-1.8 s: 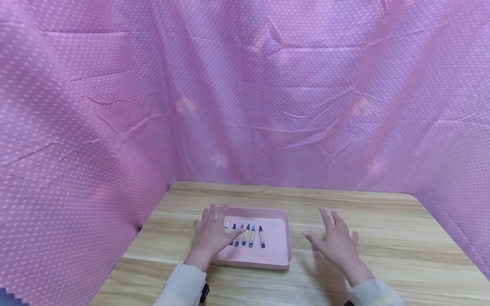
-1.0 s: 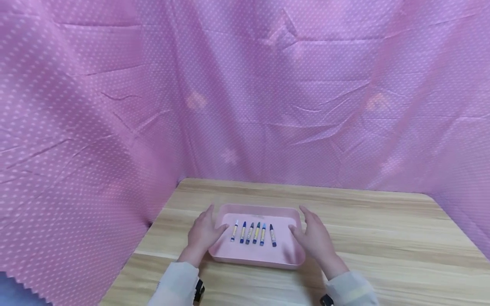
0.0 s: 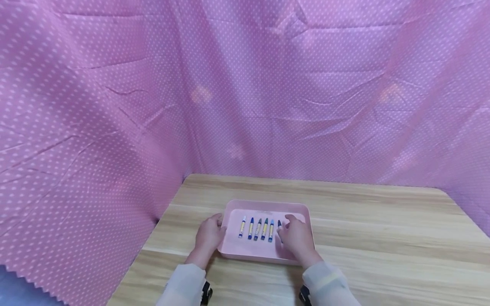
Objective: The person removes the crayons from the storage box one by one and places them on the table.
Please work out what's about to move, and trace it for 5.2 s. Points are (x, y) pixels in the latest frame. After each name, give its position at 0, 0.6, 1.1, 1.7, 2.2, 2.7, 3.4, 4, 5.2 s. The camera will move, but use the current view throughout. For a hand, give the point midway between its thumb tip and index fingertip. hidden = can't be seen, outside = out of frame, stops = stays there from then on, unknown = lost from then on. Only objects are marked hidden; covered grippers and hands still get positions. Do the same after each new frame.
black crayon: (280, 230) (281, 230) (282, 230) (283, 221) (302, 214) (334, 219) (374, 235) (380, 243) (380, 246)
right hand: (279, 222) (278, 230) (279, 234) (281, 221) (300, 215) (331, 219) (371, 233) (377, 241) (378, 220)

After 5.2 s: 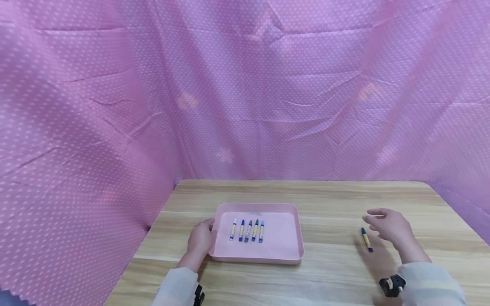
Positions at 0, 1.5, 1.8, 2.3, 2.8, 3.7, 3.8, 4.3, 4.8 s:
light blue crayon: (261, 231) (261, 231) (261, 231) (261, 231) (262, 231) (266, 223) (266, 219) (282, 213) (315, 214)
right hand: (361, 214) (272, 215) (263, 219) (260, 225) (259, 230) (262, 219) (262, 216) (280, 211) (313, 210)

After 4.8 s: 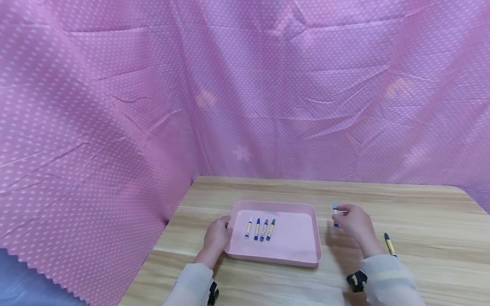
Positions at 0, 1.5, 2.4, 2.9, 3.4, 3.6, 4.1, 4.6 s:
light blue crayon: (335, 216) (375, 241) (378, 245) stops
right hand: (333, 212) (370, 237) unknown

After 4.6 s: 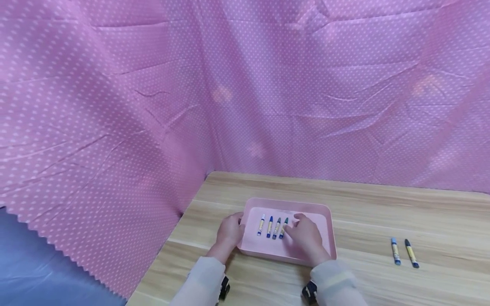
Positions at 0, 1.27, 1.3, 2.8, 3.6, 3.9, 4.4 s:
green crayon: (284, 228) (283, 225) (283, 225) (292, 218) (336, 204) (356, 209) (376, 229)
right hand: (287, 221) (283, 225) (283, 225) (288, 219) (334, 206) (354, 212) (372, 229)

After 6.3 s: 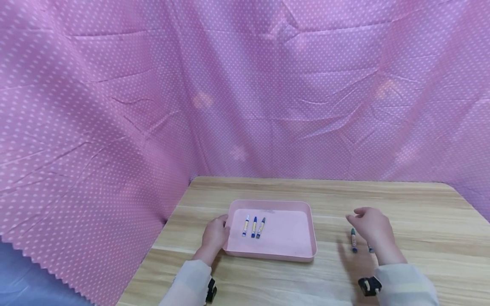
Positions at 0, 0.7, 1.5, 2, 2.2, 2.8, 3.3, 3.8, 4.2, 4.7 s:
gray crayon: (261, 228) (261, 228) (261, 228) (261, 228) (261, 228) (261, 227) (261, 226) (262, 226) (263, 224) (265, 215)
right hand: (347, 214) (324, 202) (281, 211) (266, 217) (263, 218) (262, 220) (261, 223) (258, 230) (260, 225) (263, 215)

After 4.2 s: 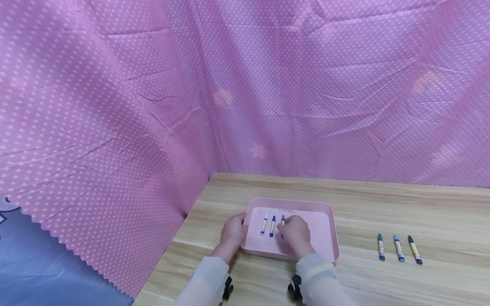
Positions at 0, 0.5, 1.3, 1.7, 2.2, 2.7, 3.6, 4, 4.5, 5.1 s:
gray crayon: (283, 224) (285, 216) (316, 209) (341, 215) (362, 230) (368, 239) stops
right hand: (279, 225) (282, 215) (314, 207) (339, 213) (359, 226) (363, 238) (365, 232) (365, 211) (352, 197) (308, 200)

